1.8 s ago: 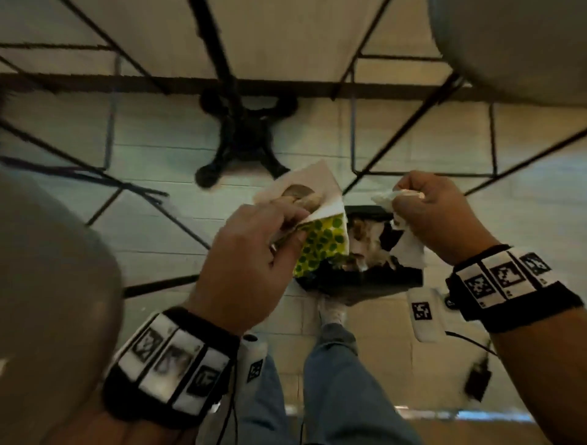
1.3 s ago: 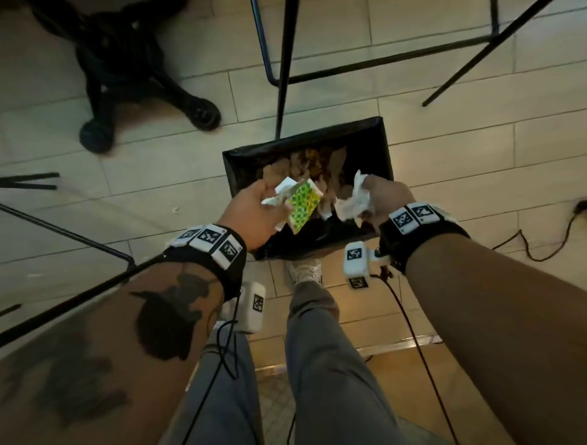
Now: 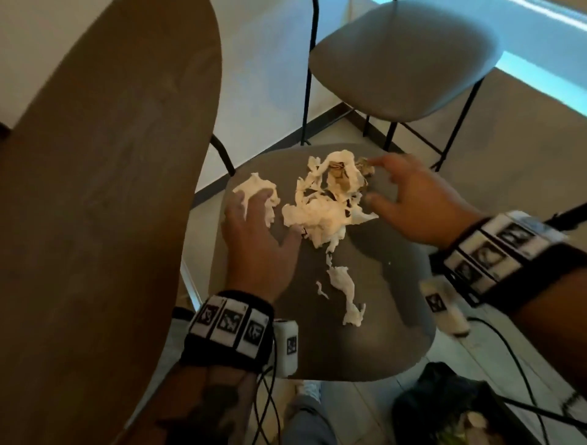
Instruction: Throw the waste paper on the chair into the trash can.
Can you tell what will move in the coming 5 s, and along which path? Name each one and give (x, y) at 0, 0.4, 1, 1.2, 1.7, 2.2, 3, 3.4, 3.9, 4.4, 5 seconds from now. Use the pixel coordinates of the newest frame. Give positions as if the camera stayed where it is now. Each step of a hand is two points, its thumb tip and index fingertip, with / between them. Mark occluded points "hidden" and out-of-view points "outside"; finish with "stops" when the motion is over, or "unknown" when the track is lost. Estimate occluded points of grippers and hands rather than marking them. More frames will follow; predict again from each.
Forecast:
crumpled white napkin: (256, 191) (257, 192) (261, 190) (273, 192) (282, 184) (350, 186) outside hidden hidden hidden hidden
brown paper wad with white tissue: (343, 172) (332, 176) (365, 174) (371, 179) (385, 174) (472, 206) outside hidden hidden hidden hidden
large shredded white tissue wad: (321, 217) (321, 217) (321, 217) (321, 217) (321, 217) (321, 217) (321, 217) (321, 217) (321, 217) (321, 217) (335, 218)
torn white tissue strip: (346, 294) (346, 294) (346, 294) (346, 294) (346, 294) (346, 294) (346, 294) (346, 294) (346, 294) (346, 294) (334, 278)
left hand: (299, 227)/(275, 191) (291, 212)/(280, 190) (283, 207)/(271, 192) (293, 202)/(277, 191) (285, 184)/(270, 175) (355, 178)/(336, 167) outside outside (548, 427)/(541, 379) (365, 320)/(376, 280) (338, 288)/(349, 281)
right hand: (366, 194)/(368, 157) (342, 192)/(337, 163) (358, 189)/(362, 165) (360, 193)/(368, 169) (374, 186)/(384, 162) (457, 211)/(472, 188) outside outside (565, 404)/(559, 398) (334, 250)/(309, 194) (343, 219)/(328, 205)

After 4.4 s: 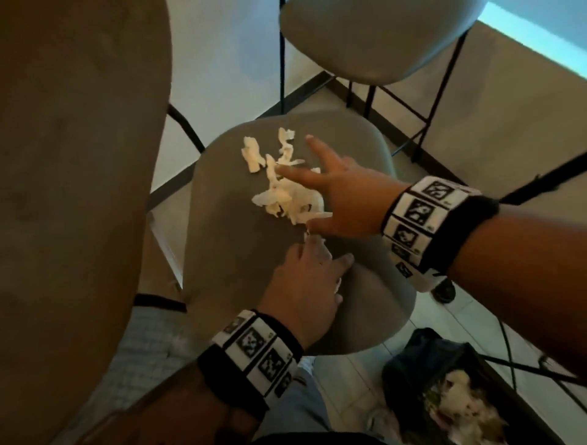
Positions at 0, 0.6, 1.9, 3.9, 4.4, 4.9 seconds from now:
large shredded white tissue wad: (292, 196) (309, 190) outside hidden hidden hidden
torn white tissue strip: (328, 257) (309, 253) (538, 365) hidden hidden hidden
left hand: (343, 294)/(353, 253) (313, 263)/(324, 255) (558, 384)/(576, 379) unknown
right hand: (308, 224)/(278, 165) (316, 191)/(300, 177) outside unknown

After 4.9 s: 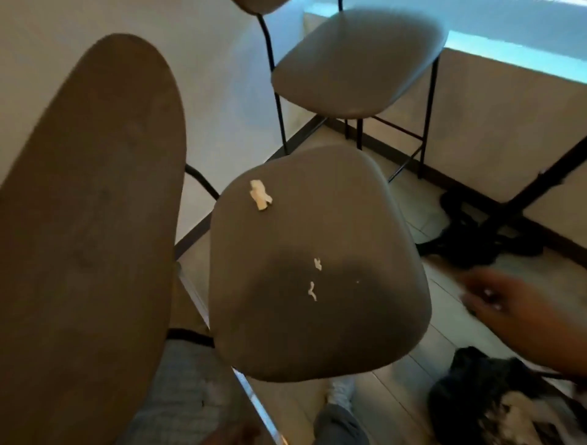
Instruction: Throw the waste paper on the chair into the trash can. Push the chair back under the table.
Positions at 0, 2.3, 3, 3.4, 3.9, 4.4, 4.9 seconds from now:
gray chair with wooden backrest: (316, 264) (316, 264) (316, 264) (306, 252) (350, 244) (451, 233) (505, 171)

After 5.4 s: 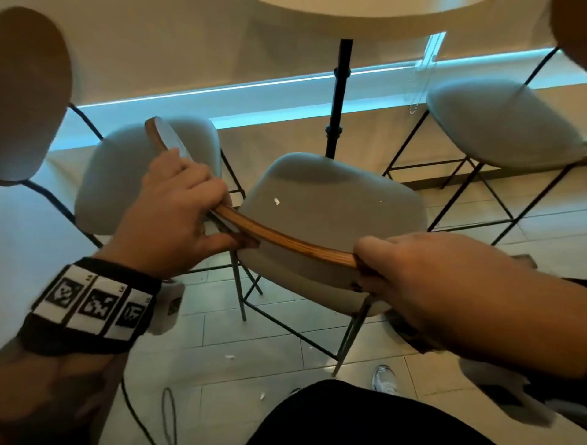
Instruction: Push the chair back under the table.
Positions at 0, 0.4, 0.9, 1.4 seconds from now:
gray chair with wooden backrest: (330, 225) (353, 221) (361, 214) (370, 193)
left hand: (254, 240)/(221, 215) (350, 282)/(319, 267) (324, 271)/(258, 258) (365, 224)/(296, 217)
right hand: (356, 287)/(347, 269) (503, 319)/(484, 272) (446, 256)/(478, 269) (463, 213)/(485, 211)

